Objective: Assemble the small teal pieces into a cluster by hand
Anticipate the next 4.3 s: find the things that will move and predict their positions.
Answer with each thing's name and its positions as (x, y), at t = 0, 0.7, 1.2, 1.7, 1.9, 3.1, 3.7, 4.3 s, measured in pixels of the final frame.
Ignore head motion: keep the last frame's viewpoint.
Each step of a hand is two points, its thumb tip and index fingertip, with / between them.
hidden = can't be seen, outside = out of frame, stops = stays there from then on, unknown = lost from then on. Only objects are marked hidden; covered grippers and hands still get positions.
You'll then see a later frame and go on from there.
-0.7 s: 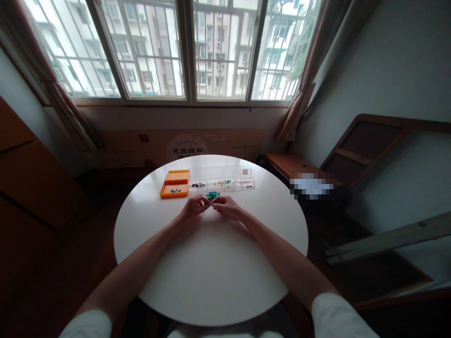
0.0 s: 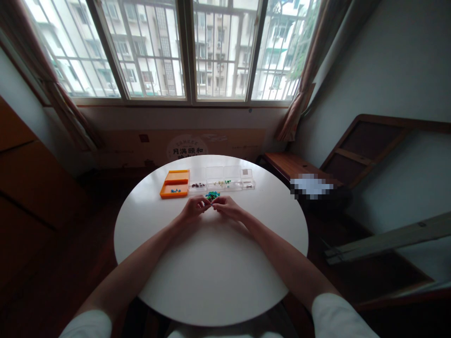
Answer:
small dark bead: hidden (200, 203) (200, 203) (200, 203) (200, 202) (208, 205) stops
left hand: (211, 206)/(210, 206) (193, 191)/(193, 191) (188, 191)/(189, 187) (200, 203)/(202, 201) (200, 203)/(201, 203) (209, 205)/(209, 206) stops

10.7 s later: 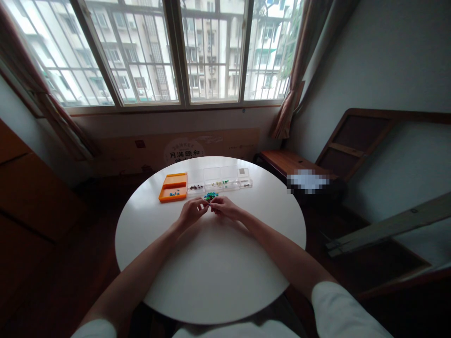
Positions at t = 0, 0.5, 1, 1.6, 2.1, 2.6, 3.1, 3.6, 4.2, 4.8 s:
small dark bead: (209, 204) (208, 204) (208, 203) (207, 202) (207, 204) (207, 204) (208, 204) (207, 205) (189, 192) (177, 192)
left hand: (208, 207)/(209, 207) (208, 207)/(209, 207) (208, 205)/(209, 206) (209, 203)/(208, 204) (208, 203)/(208, 206) (209, 204)/(208, 207) (209, 204)/(208, 207) (210, 205)/(208, 208) (190, 192)/(189, 194) (176, 191)/(175, 192)

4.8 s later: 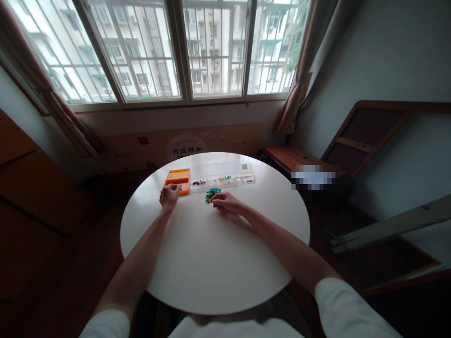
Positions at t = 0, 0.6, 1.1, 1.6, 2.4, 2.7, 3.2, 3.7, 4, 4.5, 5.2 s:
thin wooden stick: (213, 197) (213, 197) (213, 197) (226, 190) (222, 196) (220, 197) (220, 197) (218, 197) stops
left hand: (179, 187)/(178, 188) (179, 187)/(178, 188) (187, 186)/(187, 188) (212, 208)/(204, 213) (211, 207)/(211, 207) (212, 209)/(216, 202) (211, 207)/(214, 203) (212, 209)/(213, 206) (214, 205)/(215, 201) (214, 204)/(215, 198) (209, 200)/(210, 198)
right hand: (212, 202)/(210, 203) (212, 202)/(210, 203) (212, 202)/(210, 202) (225, 193)/(224, 194) (222, 202)/(222, 204) (220, 203)/(220, 203) (220, 203)/(219, 204) (218, 203)/(217, 205) (216, 202)/(217, 204) (214, 200)/(217, 206) (215, 197)/(216, 200)

